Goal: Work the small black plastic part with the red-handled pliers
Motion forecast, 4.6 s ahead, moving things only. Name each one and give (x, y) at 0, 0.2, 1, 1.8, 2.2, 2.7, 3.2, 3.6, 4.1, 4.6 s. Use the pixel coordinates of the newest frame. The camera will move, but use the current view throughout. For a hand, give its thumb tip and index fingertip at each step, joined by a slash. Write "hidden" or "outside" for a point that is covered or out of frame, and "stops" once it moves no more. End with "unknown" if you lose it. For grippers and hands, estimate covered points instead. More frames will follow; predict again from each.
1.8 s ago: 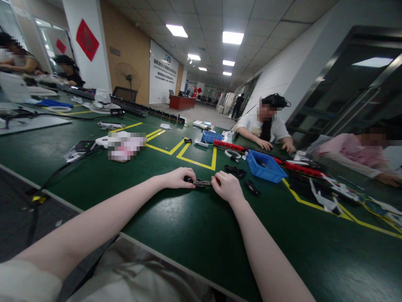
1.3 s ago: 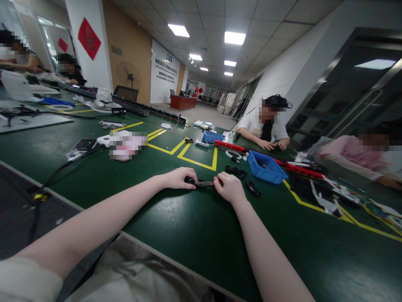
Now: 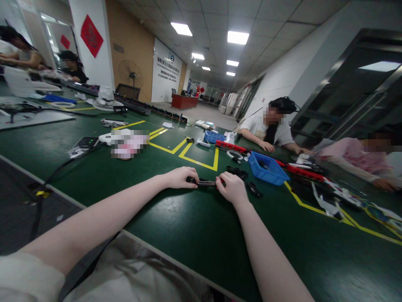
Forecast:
red-handled pliers: (215, 183) (214, 183) (214, 184) (214, 183) (215, 184) (215, 184) (216, 182) (216, 183) (215, 184) (220, 189)
right hand: (217, 178)/(219, 183) (216, 177)/(218, 183) (215, 178)/(217, 183) (216, 178)/(218, 184) (217, 178)/(219, 184) (217, 178)/(219, 184) (218, 177)/(220, 183) (217, 177)/(219, 183) (219, 178)/(218, 177) (227, 196)/(224, 179)

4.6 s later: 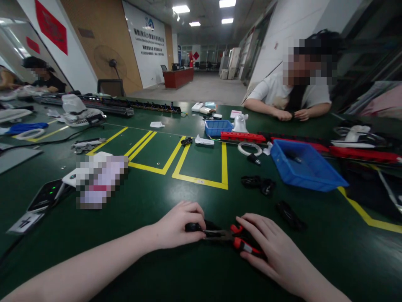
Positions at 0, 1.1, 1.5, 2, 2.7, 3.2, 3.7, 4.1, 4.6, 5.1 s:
red-handled pliers: (232, 237) (246, 247) (247, 241) (256, 242) (258, 239) (259, 242) (256, 240) (256, 236) (254, 237) (252, 240)
small black plastic part: (197, 227) (201, 235) (207, 227) (213, 226) (218, 229) (217, 229) (216, 227) stops
left hand: (205, 236)/(203, 232) (204, 242)/(208, 238) (202, 234)/(209, 235) (203, 232)/(211, 231) (217, 236)/(222, 234) (219, 238)/(223, 232) (219, 235)/(222, 231) (218, 235)/(223, 225) (217, 232)/(220, 228) (215, 233)/(221, 230)
right hand: (245, 248)/(236, 218) (260, 256)/(255, 228) (260, 249)/(258, 226) (266, 251)/(264, 226) (270, 250)/(268, 226) (271, 251)/(268, 226) (269, 250)/(264, 226) (266, 246)/(264, 223) (264, 247)/(262, 223) (262, 249)/(260, 227)

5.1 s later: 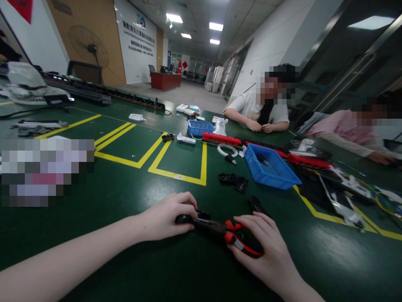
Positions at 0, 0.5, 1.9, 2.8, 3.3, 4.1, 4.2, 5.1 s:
right hand: (235, 240)/(234, 218) (237, 246)/(235, 224) (234, 248)/(229, 225) (236, 241)/(232, 218) (236, 239)/(234, 217) (232, 242)/(231, 221) stops

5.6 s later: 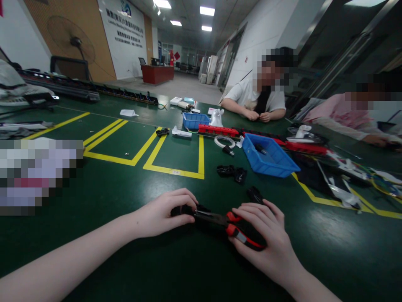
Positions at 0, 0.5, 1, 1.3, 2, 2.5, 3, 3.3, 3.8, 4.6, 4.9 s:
left hand: (192, 220)/(198, 214) (191, 223)/(197, 217) (192, 219)/(196, 212) (192, 222)/(195, 216) (191, 226)/(195, 221) (191, 223)/(194, 222) (191, 223)/(194, 223) (191, 223)/(194, 223) (190, 220)/(195, 220) stops
right hand: (235, 233)/(233, 212) (235, 236)/(231, 216) (236, 238)/(232, 215) (235, 239)/(230, 215) (233, 242)/(227, 217) (232, 241)/(226, 217) (234, 241)/(228, 216) (234, 241)/(228, 215) (235, 235)/(231, 213) (233, 236)/(228, 216) (233, 236)/(228, 216)

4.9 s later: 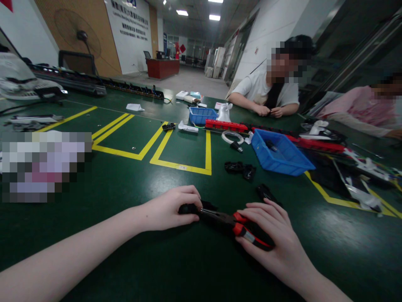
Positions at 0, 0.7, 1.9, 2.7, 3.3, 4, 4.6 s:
right hand: (241, 234)/(237, 213) (241, 234)/(236, 212) (246, 229)/(243, 207) (245, 232)/(241, 210) (246, 231)/(241, 210) (244, 232)/(240, 212) (244, 237)/(236, 209)

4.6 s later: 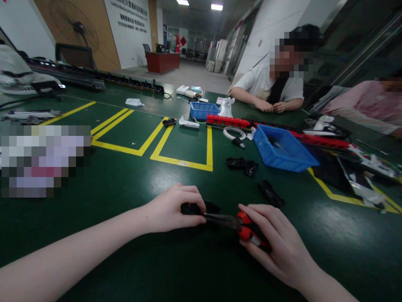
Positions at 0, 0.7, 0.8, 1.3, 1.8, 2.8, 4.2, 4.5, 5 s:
red-handled pliers: (239, 225) (238, 228) (238, 228) (238, 228) (236, 226) (235, 224) (235, 220) (233, 219) (238, 224)
left hand: (204, 220)/(204, 216) (203, 224)/(204, 218) (203, 224)/(204, 218) (203, 222)/(204, 217) (199, 222)/(204, 217) (202, 220)/(203, 216) (203, 209)/(202, 207) (203, 213)/(203, 210) (206, 215)/(206, 214)
right hand: (246, 234)/(238, 206) (243, 236)/(240, 207) (243, 237)/(240, 209) (241, 236)/(240, 212) (240, 237)/(237, 215) (240, 233)/(237, 211) (138, 257)/(137, 247) (233, 236)/(221, 219) (254, 243)/(251, 212)

